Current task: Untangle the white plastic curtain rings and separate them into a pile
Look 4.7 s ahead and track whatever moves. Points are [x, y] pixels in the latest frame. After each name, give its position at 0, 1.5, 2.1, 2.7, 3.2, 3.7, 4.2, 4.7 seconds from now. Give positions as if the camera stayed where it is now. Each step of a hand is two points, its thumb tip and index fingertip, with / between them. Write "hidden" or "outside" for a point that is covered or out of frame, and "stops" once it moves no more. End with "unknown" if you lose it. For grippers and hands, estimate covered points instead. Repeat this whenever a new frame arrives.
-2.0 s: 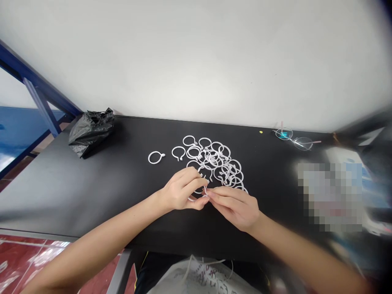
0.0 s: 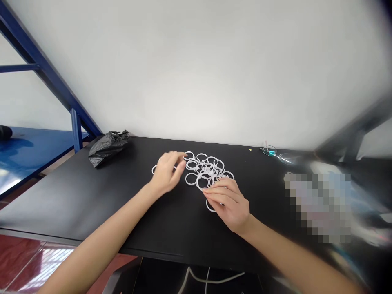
white plastic curtain ring: [171, 164] [164, 161] stops
white plastic curtain ring: [203, 182] [193, 192] [174, 160] [159, 163] stops
white plastic curtain ring: [213, 204] [213, 204] [213, 204] [211, 200] [208, 183] [203, 177] [191, 192] [189, 198]
left hand: [184, 161]/[187, 157] [206, 198]/[202, 194] [183, 162]/[177, 158] [169, 161]/[162, 160] [208, 182]/[211, 198] [199, 171]/[206, 183] [200, 206]/[201, 188] [194, 219]/[199, 196]
right hand: [209, 194]/[204, 196] [210, 198]/[203, 190] [212, 184]/[208, 176] [209, 208]/[201, 196] [207, 193]/[204, 183] [215, 183]/[213, 181] [205, 202]/[199, 202] [203, 211]/[195, 207]

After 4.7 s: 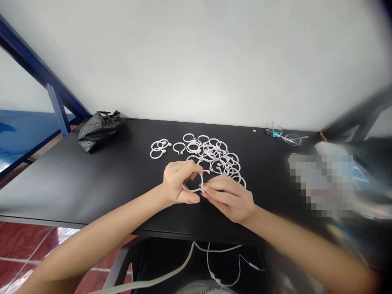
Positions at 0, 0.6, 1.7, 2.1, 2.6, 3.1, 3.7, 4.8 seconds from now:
white plastic curtain ring: [193, 181] [198, 174] [153, 142] hidden hidden hidden [139, 151] [139, 151]
white plastic curtain ring: [192, 162] [192, 162] [192, 162] [196, 163] [201, 163] [205, 167] stops
white plastic curtain ring: hidden hidden hidden hidden hidden [224, 144] [211, 140] [205, 168]
left hand: [200, 203]/[202, 179] [213, 189]/[211, 166] [164, 139]/[157, 140] [159, 141]/[158, 143] [162, 144]/[163, 146] [161, 146]/[160, 147] [204, 152]/[201, 165] [209, 189]/[207, 169]
right hand: [208, 194]/[200, 191] [213, 179]/[211, 175] [202, 175]/[199, 178] [206, 170]/[203, 173] [215, 163]/[211, 167] [223, 159]/[221, 159] [217, 168]/[213, 164] [213, 181]/[211, 179]

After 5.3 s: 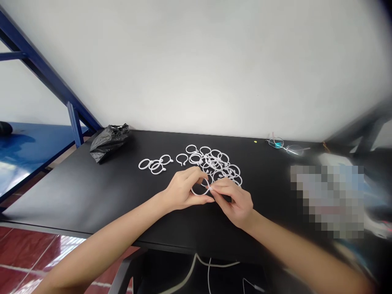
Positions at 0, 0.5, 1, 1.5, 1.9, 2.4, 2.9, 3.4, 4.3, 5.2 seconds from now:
white plastic curtain ring: [200, 186] [159, 151] stops
white plastic curtain ring: [182, 158] [182, 158] [181, 158] [192, 175] [202, 179] [198, 184] [198, 184] [147, 148] [149, 154] [149, 154]
left hand: [215, 204]/[208, 182] [166, 151]/[165, 147] [173, 163]/[182, 157] [197, 179]/[197, 179] [210, 187]/[207, 187] [209, 187]/[206, 181] [211, 192]/[206, 180] [154, 145]/[154, 148] [208, 190]/[206, 184] [201, 165]/[195, 177]
right hand: [213, 192]/[211, 191] [224, 180]/[221, 168] [222, 180]/[216, 176] [219, 182]/[214, 177] [214, 182]/[209, 179] [213, 188]/[206, 186] [213, 189]/[206, 185] [223, 177]/[219, 177] [222, 176]/[218, 176] [216, 181]/[211, 177]

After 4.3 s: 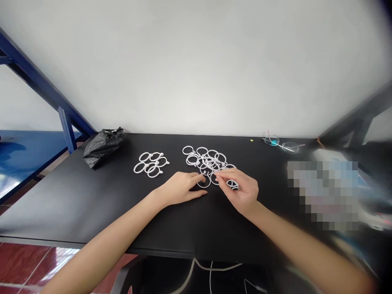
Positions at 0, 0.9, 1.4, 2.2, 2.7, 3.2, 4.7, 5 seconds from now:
white plastic curtain ring: [203, 180] [201, 176] [197, 182] [198, 183] [195, 179] [157, 157] [157, 163] [157, 163]
white plastic curtain ring: hidden hidden hidden hidden hidden [191, 159] [192, 162] [198, 174]
left hand: [207, 192]/[204, 185] [198, 167]/[193, 179] [207, 191]/[202, 178] [209, 191]/[206, 178] [205, 190]/[203, 174] [166, 159]/[163, 156] [193, 166]/[194, 165] [204, 179]/[201, 180]
right hand: [220, 177]/[216, 177] [214, 181]/[208, 178] [211, 187]/[205, 184] [214, 187]/[207, 185] [212, 187]/[213, 176] [217, 181]/[212, 182] [214, 181]/[209, 180] [213, 179]/[208, 173]

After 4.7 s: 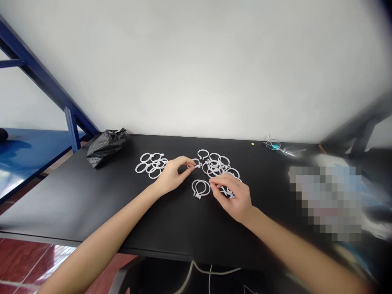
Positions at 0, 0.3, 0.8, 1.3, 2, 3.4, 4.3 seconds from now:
white plastic curtain ring: [193, 164] [198, 176] [199, 187] [174, 163] hidden [168, 163] [168, 163]
white plastic curtain ring: [199, 187] [199, 187] [199, 187] [199, 187] [199, 187] [201, 182] [204, 175]
left hand: [194, 168]/[195, 167] [204, 182]/[201, 182] [208, 193]/[204, 186] [185, 166]/[179, 162] [188, 169]/[190, 158] [204, 196]/[205, 178] [199, 177]/[196, 177]
right hand: [214, 184]/[210, 183] [213, 182]/[209, 175] [210, 190]/[206, 190] [215, 181]/[213, 170] [215, 183]/[208, 184] [222, 175]/[220, 173] [214, 184]/[211, 176]

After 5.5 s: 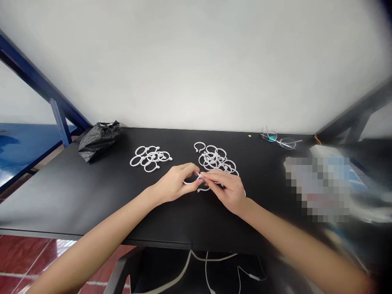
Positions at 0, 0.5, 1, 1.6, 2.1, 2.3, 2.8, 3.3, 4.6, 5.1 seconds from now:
white plastic curtain ring: [192, 177] [185, 169] [164, 160] stops
white plastic curtain ring: [204, 184] [204, 184] [204, 184] [204, 181] [198, 181] [180, 184] [190, 188] [195, 180] [172, 162] hidden
left hand: [201, 180]/[198, 179] [193, 171]/[194, 166] [172, 163]/[168, 154] [201, 187]/[205, 162] [206, 181]/[209, 171] [201, 170]/[202, 174] [195, 180]/[201, 177] [205, 183]/[200, 180] [179, 159]/[180, 158] [193, 169]/[193, 172]
right hand: [208, 180]/[199, 175] [211, 175]/[207, 160] [209, 174]/[207, 161] [200, 186]/[196, 168] [203, 183]/[198, 183] [209, 177]/[204, 172] [200, 187]/[195, 187] [205, 182]/[202, 179] [212, 184]/[218, 180] [218, 172]/[220, 177]

